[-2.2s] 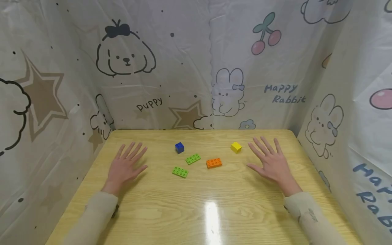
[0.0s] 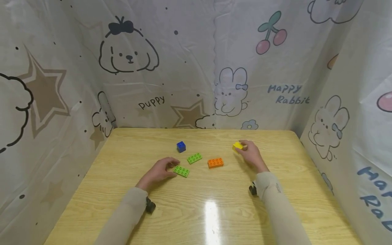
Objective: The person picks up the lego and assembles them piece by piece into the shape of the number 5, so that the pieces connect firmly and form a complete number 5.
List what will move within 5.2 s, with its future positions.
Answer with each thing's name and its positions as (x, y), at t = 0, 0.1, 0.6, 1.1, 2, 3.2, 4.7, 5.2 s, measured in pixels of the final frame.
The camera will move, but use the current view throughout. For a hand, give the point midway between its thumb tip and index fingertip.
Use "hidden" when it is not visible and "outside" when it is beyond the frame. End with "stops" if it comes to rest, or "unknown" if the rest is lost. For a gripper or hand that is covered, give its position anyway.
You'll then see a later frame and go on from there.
lime green 2x4 lego plate: (181, 171) (182, 172) (182, 172) (183, 172) (187, 172) (195, 174) (198, 175) (199, 175)
yellow square lego brick: (238, 146) (237, 146) (238, 147) (237, 147) (232, 145) (219, 150) (212, 160) (210, 161)
left hand: (179, 167) (179, 168) (179, 169) (180, 170) (184, 170) (192, 173) (195, 174) (196, 174)
right hand: (236, 144) (236, 145) (236, 146) (236, 145) (231, 144) (219, 149) (211, 159) (209, 160)

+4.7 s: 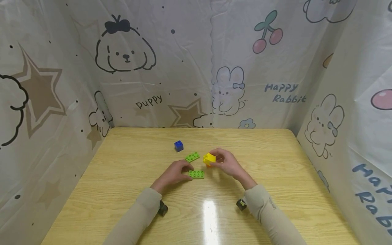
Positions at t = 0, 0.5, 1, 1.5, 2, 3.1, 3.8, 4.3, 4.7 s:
yellow square lego brick: (209, 159) (208, 160) (207, 160) (206, 161) (204, 163) (204, 168) stops
right hand: (208, 158) (207, 159) (205, 159) (204, 160) (204, 163) (203, 168) stops

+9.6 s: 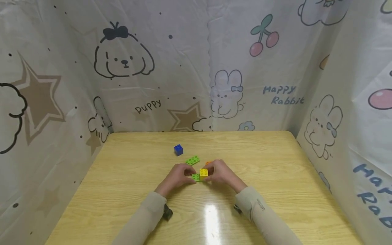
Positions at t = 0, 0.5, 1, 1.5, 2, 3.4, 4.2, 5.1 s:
right hand: (203, 174) (203, 174) (202, 175) (202, 175) (204, 169) (216, 163) stops

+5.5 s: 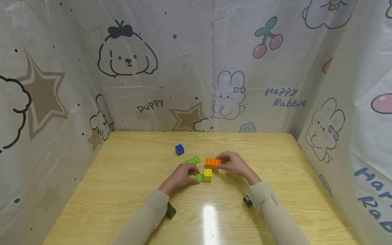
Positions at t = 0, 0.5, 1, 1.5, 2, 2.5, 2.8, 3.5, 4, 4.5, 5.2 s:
orange 2x4 lego brick: (213, 163) (210, 163) (207, 167) (205, 169) stops
right hand: (215, 162) (212, 163) (210, 166) (208, 168) stops

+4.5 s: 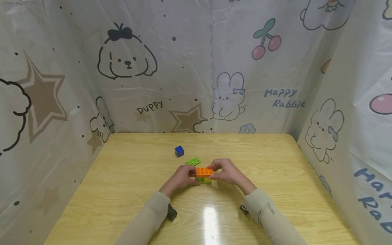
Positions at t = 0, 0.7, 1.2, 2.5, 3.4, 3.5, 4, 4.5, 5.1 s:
left hand: (198, 179) (198, 179) (198, 179) (198, 179) (198, 179) (198, 179) (198, 178) (189, 159) (180, 146)

